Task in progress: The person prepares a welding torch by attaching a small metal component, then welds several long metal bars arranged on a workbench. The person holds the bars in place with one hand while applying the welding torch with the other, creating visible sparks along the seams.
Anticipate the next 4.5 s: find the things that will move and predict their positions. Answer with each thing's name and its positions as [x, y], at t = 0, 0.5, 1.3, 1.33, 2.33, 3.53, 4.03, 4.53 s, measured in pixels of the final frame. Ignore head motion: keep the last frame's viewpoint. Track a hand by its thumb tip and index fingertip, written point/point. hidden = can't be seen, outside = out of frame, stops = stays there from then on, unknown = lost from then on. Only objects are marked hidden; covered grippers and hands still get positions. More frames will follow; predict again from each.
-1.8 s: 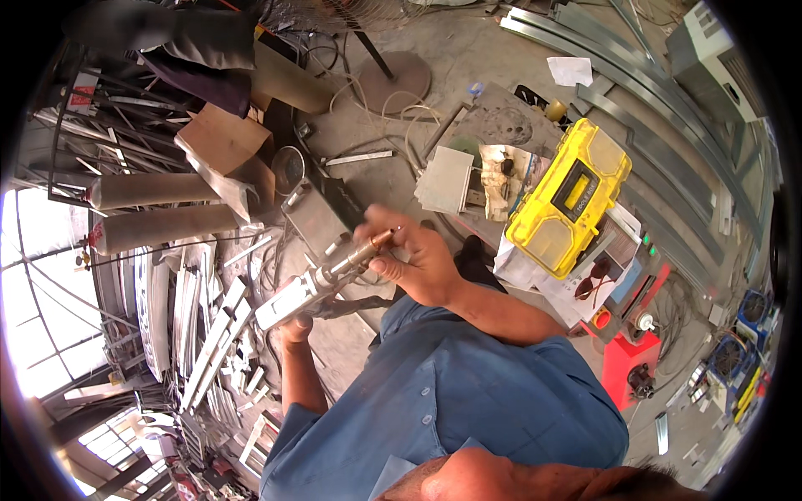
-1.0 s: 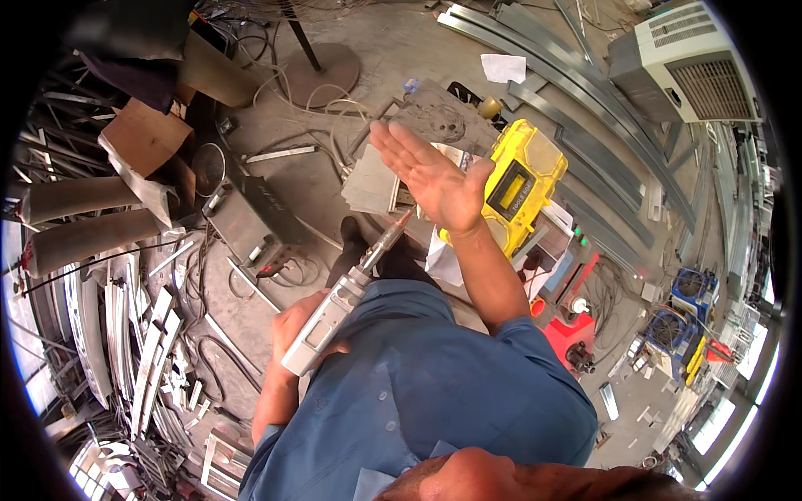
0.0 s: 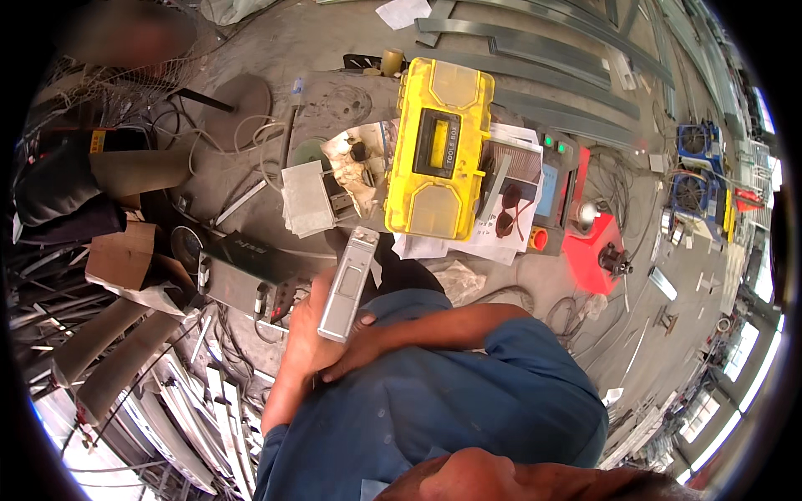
silver welding torch with copper nozzle: [352, 276] [374, 272] [376, 274] [375, 275] [254, 360] [421, 464] [418, 458] [416, 456]
left hand: [374, 316]/[339, 270] [389, 310]/[362, 272] [386, 315]/[365, 275] [384, 317]/[364, 276] [292, 390]/[266, 370] [425, 450]/[430, 462] [429, 445]/[429, 455] [426, 443]/[427, 454]
right hand: [329, 384]/[319, 369] [340, 383]/[323, 358] [341, 383]/[327, 366] [342, 384]/[327, 367] [326, 404]/[321, 401] [352, 440]/[351, 429] [351, 443]/[350, 433] [359, 448]/[358, 437]

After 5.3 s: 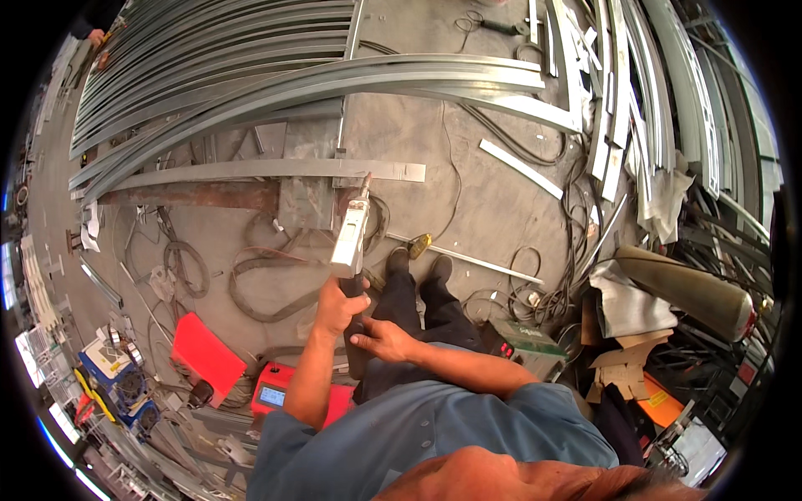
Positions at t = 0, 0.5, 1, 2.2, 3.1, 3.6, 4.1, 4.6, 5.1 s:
silver welding torch with copper nozzle: [351, 233] [348, 239] [351, 245] [333, 216] [345, 239] [344, 240] [332, 255] [260, 307] [115, 467]
left hand: [366, 296]/[362, 281] [364, 299]/[363, 284] [361, 300]/[352, 275] [331, 265]/[314, 225] [362, 298]/[358, 285] [362, 297]/[358, 285] [355, 308]/[344, 287] [304, 364]/[276, 351] [163, 472]/[133, 472]
right hand: [351, 338]/[355, 328] [350, 338]/[357, 333] [350, 342]/[351, 330] [362, 353]/[359, 332] [344, 335]/[352, 326] [343, 337]/[351, 328] [343, 348]/[350, 334] [325, 415]/[326, 385] [272, 368]/[255, 338]

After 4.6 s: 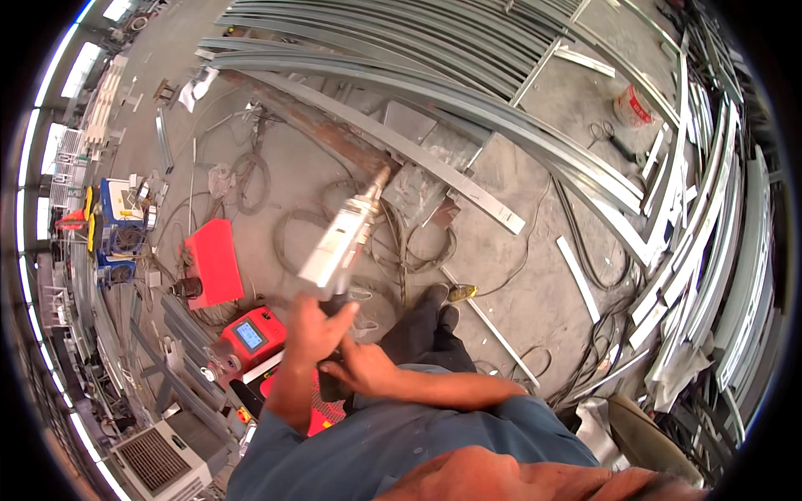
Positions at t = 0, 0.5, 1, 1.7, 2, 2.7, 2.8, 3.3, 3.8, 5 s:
silver welding torch with copper nozzle: [340, 240] [94, 259] [124, 149] [141, 44] [202, 41] [242, 72] [242, 71] [241, 70] [240, 69] [240, 63]
left hand: [349, 308]/[331, 283] [140, 303]/[109, 278] [128, 177]/[120, 163] [136, 69]/[143, 60] [185, 58]/[192, 34] [226, 80]/[240, 62] stops
right hand: [324, 366]/[341, 343] [308, 298]/[312, 264] [352, 147]/[372, 148] [386, 137]/[406, 164] [370, 143]/[385, 165] [353, 119]/[358, 143] [351, 117]/[354, 140] [346, 115]/[350, 138] stops

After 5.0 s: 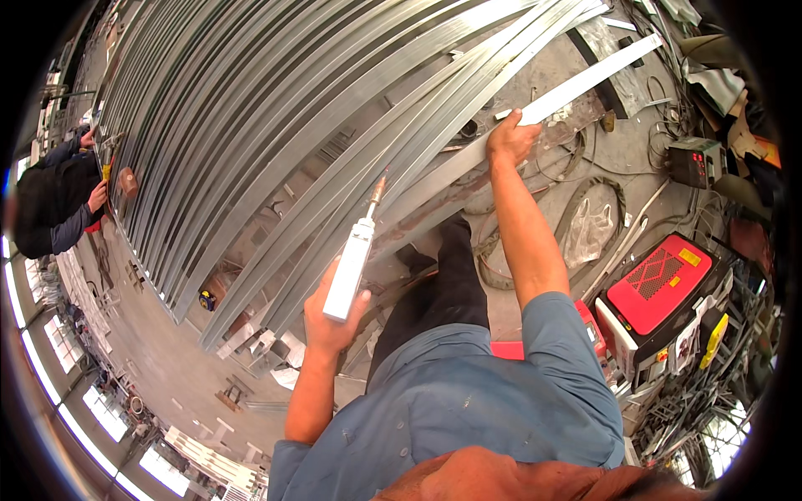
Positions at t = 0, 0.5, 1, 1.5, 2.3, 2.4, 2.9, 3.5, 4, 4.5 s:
silver welding torch with copper nozzle: [352, 259] [356, 260] [370, 264] [372, 257] [375, 258] [375, 258] [375, 258] [374, 260] [371, 262] [368, 265]
left hand: [366, 294]/[342, 260] [369, 292]/[343, 259] [379, 293]/[352, 260] [381, 286]/[353, 254] [385, 286]/[356, 253] [385, 287]/[356, 253] [385, 287]/[356, 252] [384, 290]/[354, 256] stops

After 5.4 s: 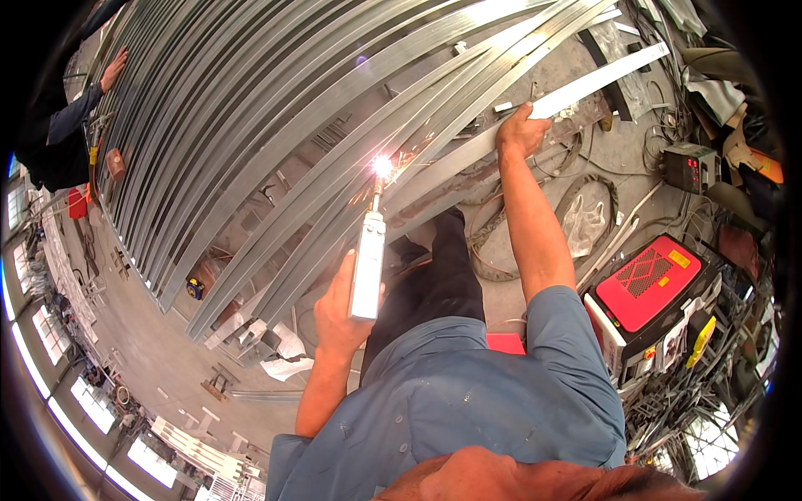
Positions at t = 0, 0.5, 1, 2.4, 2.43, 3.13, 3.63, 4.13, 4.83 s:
silver welding torch with copper nozzle: [368, 257] [371, 263] [371, 298] [286, 223] [289, 224] [292, 220] [289, 220] stops
left hand: [381, 287]/[350, 251] [382, 296]/[350, 259] [387, 332]/[353, 287] [278, 251]/[288, 225] [280, 251]/[291, 226] [286, 247]/[296, 218] [285, 247]/[297, 220] [288, 256]/[298, 223] [286, 258]/[294, 230]
right hand: [525, 104]/[541, 117] [525, 104]/[542, 119] [525, 103]/[541, 118] [538, 103]/[550, 124] stops

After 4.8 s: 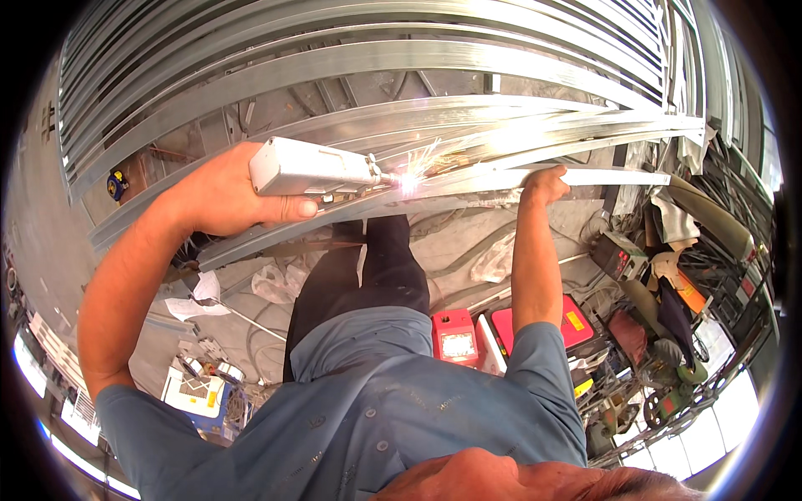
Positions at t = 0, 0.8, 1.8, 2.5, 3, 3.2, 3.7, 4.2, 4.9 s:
silver welding torch with copper nozzle: [321, 169] [312, 173] [313, 192] [285, 213] [251, 318] [273, 326] [293, 336] [275, 364] [147, 433]
left hand: [310, 215]/[316, 175] [304, 218]/[311, 179] [299, 237]/[299, 191] [282, 277]/[282, 177] [276, 358]/[231, 298] [297, 360]/[250, 309] [311, 362]/[271, 317] [294, 381]/[253, 355] [178, 438]/[142, 440]
right hand: [563, 167]/[556, 183] [565, 166]/[557, 183] [561, 164]/[557, 184] [561, 164]/[556, 182] [565, 165]/[556, 182] [567, 165]/[559, 181] [567, 166]/[561, 182] [562, 159]/[559, 178] [226, 448]/[185, 409]

